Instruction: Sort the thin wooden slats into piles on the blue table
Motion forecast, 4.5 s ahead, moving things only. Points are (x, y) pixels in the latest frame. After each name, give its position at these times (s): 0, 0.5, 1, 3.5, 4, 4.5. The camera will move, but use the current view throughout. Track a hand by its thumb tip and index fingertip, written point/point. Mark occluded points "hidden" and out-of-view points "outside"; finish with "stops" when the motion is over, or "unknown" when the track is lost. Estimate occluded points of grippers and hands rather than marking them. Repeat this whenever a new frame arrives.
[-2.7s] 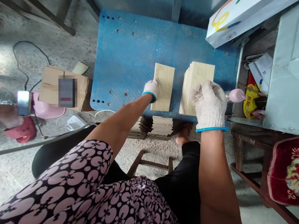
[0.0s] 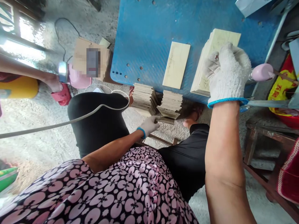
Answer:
thin pale wooden slat: (166, 119) (167, 118) (155, 91) (150, 48) (136, 73) (136, 73)
left hand: (159, 126)/(161, 120) (162, 124)/(163, 124) (154, 89)/(151, 89) (124, 40)/(128, 45) (120, 40)/(128, 46) (125, 43)/(132, 49)
right hand: (230, 31)/(227, 51) (226, 38)/(222, 57) (188, 77)/(205, 66) (174, 66)/(187, 59) (175, 114)/(178, 114) (172, 121)/(176, 117)

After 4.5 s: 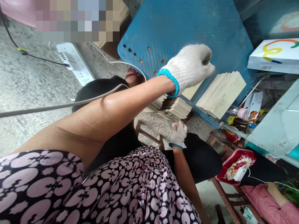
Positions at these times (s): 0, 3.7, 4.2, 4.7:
right hand: (176, 127)/(177, 122) (269, 98)/(258, 106) (266, 98)/(260, 107) unknown

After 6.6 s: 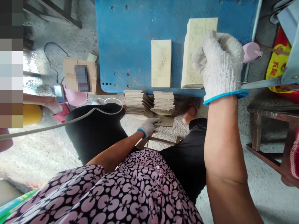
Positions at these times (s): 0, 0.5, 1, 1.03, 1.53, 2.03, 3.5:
thin pale wooden slat: (164, 121) (164, 121) (143, 101) (139, 97) (106, 59) (125, 55) (113, 60)

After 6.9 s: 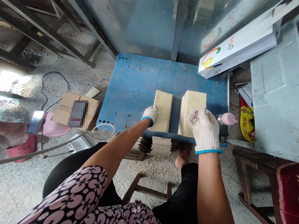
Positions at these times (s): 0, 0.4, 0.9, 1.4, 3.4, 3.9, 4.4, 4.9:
thin pale wooden slat: hidden hidden hidden hidden (154, 171) (148, 186) (156, 183) (156, 170)
left hand: (154, 107)/(157, 110) (156, 110)/(155, 111) (161, 116)/(154, 109) (172, 117)/(157, 102) (160, 171)/(158, 162) (140, 186)/(140, 181) (144, 179)/(146, 168) (155, 175)/(154, 168)
right hand: (201, 106)/(200, 112) (200, 107)/(199, 112) (200, 106)/(199, 113) (204, 106)/(202, 115) (151, 194)/(154, 196) (161, 173)/(162, 172) (173, 173)/(165, 172) (157, 173)/(168, 165)

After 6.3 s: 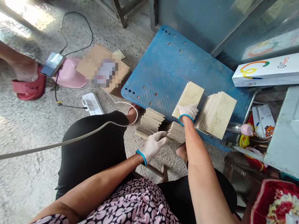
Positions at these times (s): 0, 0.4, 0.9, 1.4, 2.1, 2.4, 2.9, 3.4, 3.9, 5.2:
thin pale wooden slat: hidden hidden (174, 141) (174, 142) (171, 145) (173, 146) (178, 144) (176, 134) (193, 106) (190, 101)
left hand: (167, 140)/(168, 135) (165, 138)/(167, 134) (167, 143)/(169, 135) (168, 146)/(171, 134) (162, 144)/(164, 141) (168, 142)/(168, 138) (178, 149)/(174, 145) (177, 144)/(176, 138) (174, 141)/(175, 135) (170, 139)/(172, 134)
right hand: (176, 106)/(194, 105) (180, 106)/(194, 106) (187, 143)/(187, 141) (181, 143)/(178, 143) (174, 146)/(173, 145) (180, 147)/(180, 145) (191, 139)/(195, 135) (163, 145)/(181, 134) (181, 112)/(199, 110) (184, 106)/(195, 105)

